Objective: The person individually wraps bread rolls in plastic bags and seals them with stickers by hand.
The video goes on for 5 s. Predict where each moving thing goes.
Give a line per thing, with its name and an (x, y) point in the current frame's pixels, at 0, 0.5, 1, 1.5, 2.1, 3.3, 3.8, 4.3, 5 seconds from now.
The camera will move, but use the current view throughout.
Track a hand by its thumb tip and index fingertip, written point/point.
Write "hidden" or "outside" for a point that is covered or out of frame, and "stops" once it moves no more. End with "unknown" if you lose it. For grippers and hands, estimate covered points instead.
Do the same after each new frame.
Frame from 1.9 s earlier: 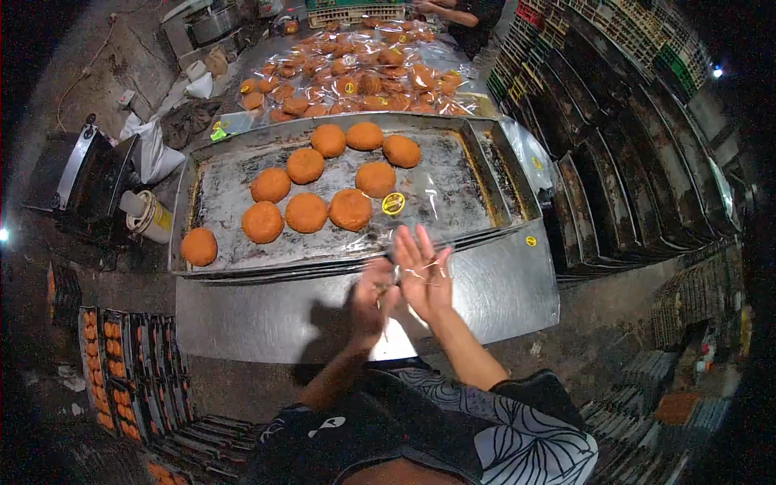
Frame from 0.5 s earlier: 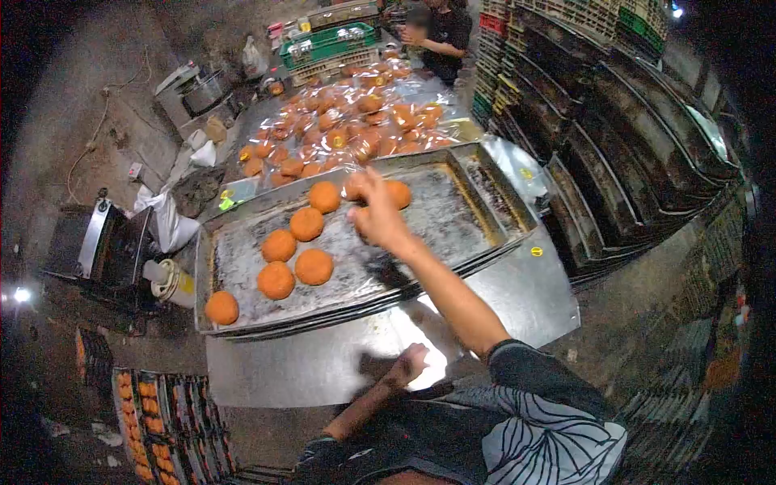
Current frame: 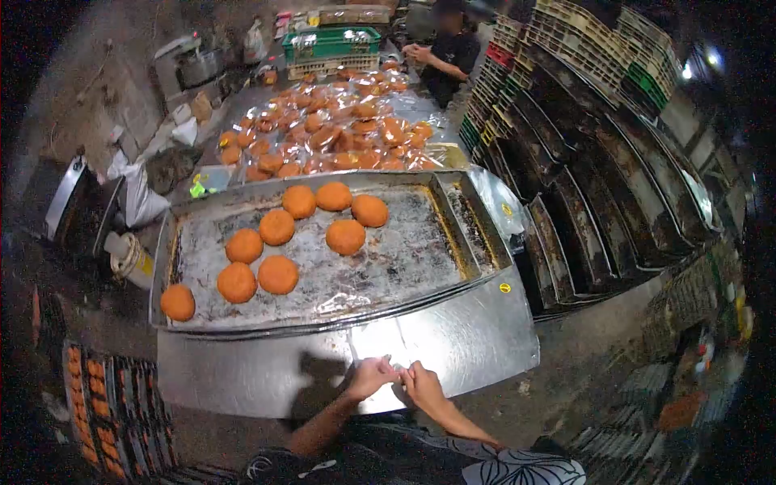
round orange bread roll: (346, 236) (346, 236) (262, 291) (329, 315) hidden hidden hidden hidden hidden
round orange bread roll: (333, 196) (333, 196) (333, 196) (333, 196) (333, 196) (278, 310) hidden hidden hidden
clear plastic bag with yellow label: (382, 353) (282, 296) (215, 299) (332, 317) hidden hidden hidden hidden hidden
clear plastic bag with yellow label: hidden hidden hidden hidden (396, 359) (247, 287) hidden hidden hidden
clear plastic bag with yellow label: hidden hidden hidden hidden hidden hidden hidden (389, 359) (248, 301)
left hand: (391, 369)/(392, 371) (281, 308)/(288, 295) (227, 306)/(223, 285) (366, 366)/(365, 351) (404, 373)/(403, 373) (252, 307)/(254, 287) (391, 375)/(391, 369) (395, 367)/(393, 365) (253, 304)/(256, 292)
right hand: (402, 372)/(407, 372) (314, 313)/(306, 305) (275, 324)/(269, 288) (346, 283)/(347, 271) (410, 380)/(412, 377) (288, 324)/(289, 290) (364, 227)/(366, 214) (397, 379)/(403, 379) (341, 269)/(346, 239)

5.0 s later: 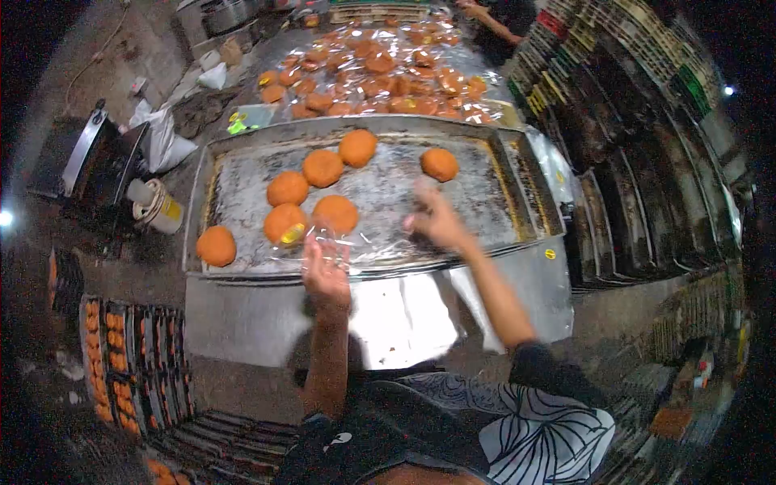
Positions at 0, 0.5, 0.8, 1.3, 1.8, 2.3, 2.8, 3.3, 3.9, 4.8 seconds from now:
round orange bread roll: (439, 165) (340, 256) (375, 261) hidden hidden hidden hidden hidden hidden hidden
round orange bread roll: (335, 216) (335, 216) (335, 216) (335, 216) (335, 216) (326, 210) (332, 277) hidden hidden hidden
round orange bread roll: (285, 224) (285, 224) (285, 224) (285, 224) (285, 224) (285, 224) (285, 224) (285, 224) (285, 224) (298, 274)
clear plastic bag with yellow label: (309, 244) (301, 234) (378, 250) hidden hidden hidden hidden hidden hidden hidden
clear plastic bag with yellow label: hidden hidden hidden (432, 317) (419, 298) (222, 298) (319, 272) hidden hidden hidden
clear plastic bag with yellow label: hidden hidden hidden hidden hidden hidden hidden hidden (417, 299) (255, 242)
left hand: (317, 248)/(317, 234) (309, 252)/(317, 229) (393, 274)/(398, 262) (431, 329)/(430, 327) (453, 338)/(455, 330) (216, 301)/(218, 284) (327, 293)/(346, 267) (437, 345)/(434, 337) (445, 314)/(445, 310) (254, 263)/(256, 243)
right hand: (414, 215)/(419, 184) (355, 281)/(370, 240) (407, 288)/(454, 239) (443, 340)/(439, 336) (450, 305)/(431, 301) (324, 230)/(336, 206) (344, 307)/(383, 254) (431, 242)/(429, 221) (443, 309)/(437, 296) (297, 300)/(305, 239)

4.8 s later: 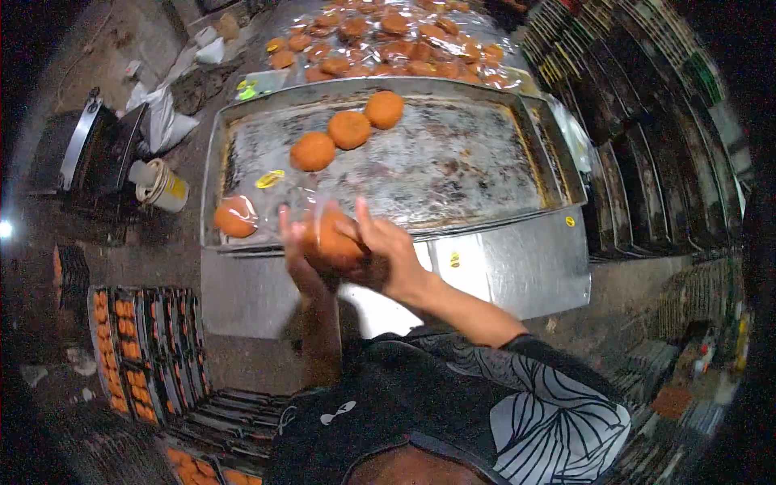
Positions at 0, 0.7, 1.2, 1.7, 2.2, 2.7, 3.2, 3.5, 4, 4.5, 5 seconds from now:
round orange bread roll: (332, 240) (482, 14) hidden hidden hidden hidden hidden hidden hidden hidden hidden
round orange bread roll: (312, 152) (312, 152) (312, 152) (312, 152) (312, 240) (371, 214) hidden hidden hidden hidden hidden
round orange bread roll: (349, 129) (349, 129) (349, 129) (349, 129) (349, 129) (349, 129) (349, 129) (349, 129) (349, 129) (308, 203) (394, 216)
clear plastic bag with yellow label: (291, 206) (510, 19) hidden hidden hidden hidden hidden hidden hidden hidden hidden
clear plastic bag with yellow label: hidden hidden (479, 286) (237, 241) (237, 213) (384, 196) hidden hidden hidden hidden hidden
clear plastic bag with yellow label: hidden hidden hidden hidden hidden hidden hidden (478, 275) (431, 200) (215, 248) (397, 209)
left hand: (294, 229)/(289, 208) (463, 299)/(461, 296) (492, 283)/(488, 282) (244, 253)/(246, 237) (256, 219)/(242, 211) (406, 229)/(411, 199) (457, 306)/(457, 303) (498, 292)/(494, 293) (416, 235)/(414, 220) (215, 249)/(210, 240) (406, 245)/(415, 241)
right hand: (345, 267)/(361, 198) (479, 245)/(473, 235) (495, 292)/(490, 289) (314, 199)/(300, 157) (317, 255)/(311, 201) (425, 252)/(454, 189) (481, 239)/(474, 214) (488, 303)/(486, 298) (486, 215)/(443, 199) (309, 214)/(309, 177) (433, 233)/(448, 203)

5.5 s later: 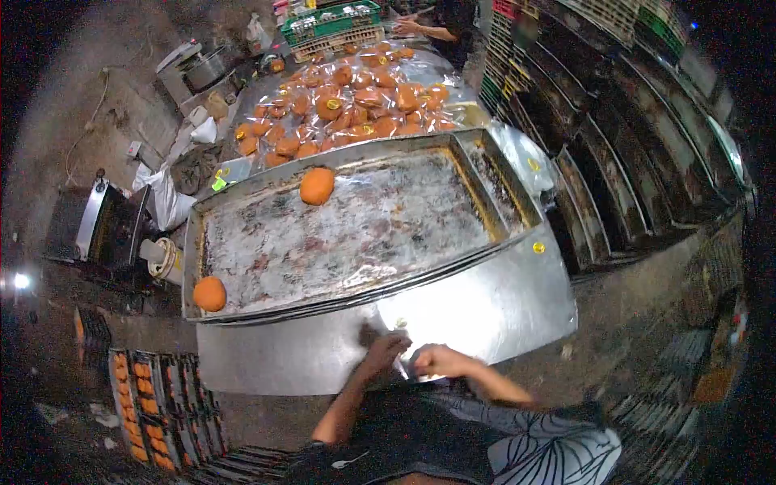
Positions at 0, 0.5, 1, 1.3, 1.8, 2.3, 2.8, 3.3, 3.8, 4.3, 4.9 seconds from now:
round orange bread roll: (316, 186) (316, 186) (317, 184) (237, 275) (294, 278) hidden hidden hidden hidden hidden hidden
round orange bread roll: (210, 293) (210, 293) (210, 293) (210, 293) (210, 293) (210, 293) (210, 293) (210, 293) (205, 292) (219, 319) (320, 145)
clear plastic bag with yellow label: (401, 341) (391, 328) (198, 297) (178, 301) (273, 271) hidden hidden hidden hidden hidden hidden
clear plastic bag with yellow label: hidden hidden hidden hidden hidden (384, 326) (377, 331) (293, 311) (168, 362) (210, 317) (320, 145)
stack of clear plastic bags: hidden hidden hidden hidden hidden hidden hidden (431, 334) (431, 334) (431, 334) (396, 343)
left hand: (407, 343)/(410, 341) (396, 318)/(396, 312) (196, 300)/(202, 290) (179, 302)/(181, 287) (294, 291)/(307, 285) (398, 341)/(401, 341) (396, 325)/(397, 323) (295, 333)/(291, 324) (155, 363)/(153, 353) (207, 331)/(222, 307) (380, 371)/(367, 366)
right hand: (420, 370)/(415, 369) (399, 323)/(394, 312) (278, 201)/(298, 175) (226, 288)/(208, 281) (302, 295)/(317, 257) (410, 360)/(404, 361) (405, 342)/(400, 341) (294, 300)/(291, 291) (194, 304)/(195, 279) (211, 336)/(213, 281) (408, 316)/(413, 297)

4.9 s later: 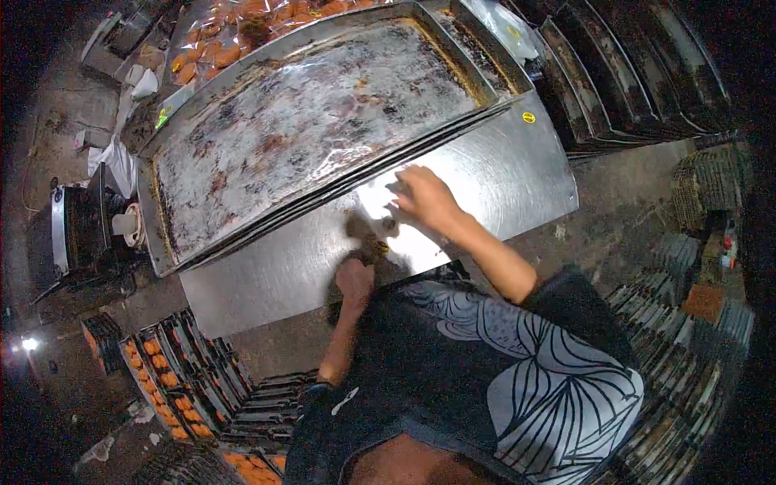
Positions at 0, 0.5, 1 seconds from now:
stack of clear plastic bags: (386, 233) (379, 215) (395, 214)
left hand: (374, 268)/(359, 265) (377, 229)/(366, 222) (416, 211)/(427, 201)
right hand: (394, 199)/(396, 175) (442, 213)/(445, 199) (477, 194)/(468, 179)

